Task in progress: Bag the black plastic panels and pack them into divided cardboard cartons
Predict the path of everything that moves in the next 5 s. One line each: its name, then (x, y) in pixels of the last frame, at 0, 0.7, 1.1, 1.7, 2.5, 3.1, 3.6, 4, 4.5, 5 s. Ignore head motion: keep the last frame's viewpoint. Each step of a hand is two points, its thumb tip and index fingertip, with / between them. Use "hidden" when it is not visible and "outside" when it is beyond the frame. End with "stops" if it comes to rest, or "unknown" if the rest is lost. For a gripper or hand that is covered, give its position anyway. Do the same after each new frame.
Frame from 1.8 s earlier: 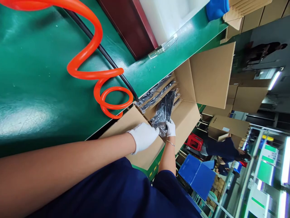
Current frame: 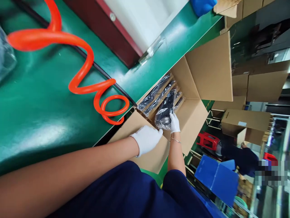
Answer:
bagged black plastic panel: (166, 110) (174, 108) (179, 108) (179, 108) (179, 108) (179, 108) (179, 108) (179, 108) (179, 108) hidden
bagged black plastic panel: (160, 97) (160, 97) (163, 107) (169, 130) (175, 131) (177, 128) (165, 104) (160, 99) (162, 95) hidden
bagged black plastic panel: (154, 92) (154, 92) (154, 92) (154, 92) (154, 92) (154, 92) (154, 92) (154, 92) (153, 94) (174, 111)
left hand: (155, 139)/(159, 131) (153, 138)/(155, 127) (153, 134)/(155, 125) (168, 134)/(168, 122) (177, 143)/(173, 128) (174, 139)/(172, 125) (160, 128)/(161, 118) (157, 130)/(161, 120) (158, 130)/(159, 124) (162, 119)/(165, 106)
right hand: (168, 114)/(167, 114) (159, 95)/(159, 95) unknown

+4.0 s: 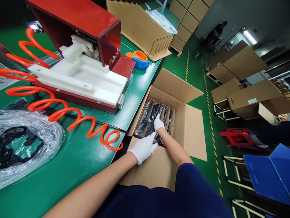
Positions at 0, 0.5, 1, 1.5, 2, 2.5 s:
bagged black plastic panel: (145, 118) (144, 119) (156, 123) (163, 137) (165, 139) (162, 140)
left hand: (155, 144)/(156, 135) (156, 144)/(156, 139) (153, 134)/(152, 123) (160, 140)/(158, 134) (163, 142)/(160, 134) (162, 138)/(160, 133)
right hand: (157, 124)/(159, 115) (144, 120)/(145, 118) (160, 121)/(159, 116) (164, 140)/(165, 130) (165, 143)/(165, 131) (177, 139)/(164, 132)

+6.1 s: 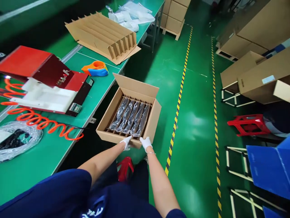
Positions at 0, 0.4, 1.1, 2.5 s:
divided cardboard carton: (130, 117) (131, 117) (132, 117) (140, 125)
right hand: (142, 138)/(146, 138) (152, 138)/(151, 131) (152, 123)/(151, 122) (157, 130)/(159, 126)

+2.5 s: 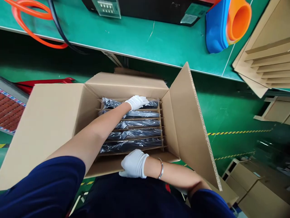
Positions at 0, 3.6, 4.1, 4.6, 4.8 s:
right hand: (119, 175)/(128, 169) (154, 112)/(155, 112) (153, 105)/(157, 100) stops

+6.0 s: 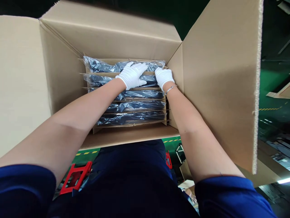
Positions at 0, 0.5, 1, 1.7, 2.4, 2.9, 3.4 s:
divided cardboard carton: (124, 91) (124, 91) (124, 91) (124, 91) (124, 91) (124, 91) (132, 92)
left hand: (146, 84)/(150, 71) (143, 93)/(150, 83) (145, 93)/(151, 80) (144, 117)/(153, 111) (142, 114)/(151, 108) (141, 113)/(150, 107) (143, 113)/(148, 108)
right hand: (159, 75)/(159, 71) (159, 72)/(159, 71) (149, 95)/(151, 89) (156, 102)/(153, 94) (154, 101)/(152, 93) (161, 136)/(163, 128) (163, 129)/(157, 123)

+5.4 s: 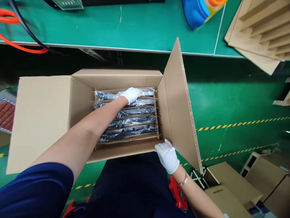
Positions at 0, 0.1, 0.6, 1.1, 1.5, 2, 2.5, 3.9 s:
left hand: (142, 96)/(145, 95) (142, 96)/(145, 95) (139, 99)/(143, 96) (137, 97)/(141, 95) (141, 101)/(140, 101) (137, 105)/(140, 102) (138, 107)/(140, 108) (141, 120)/(141, 118)

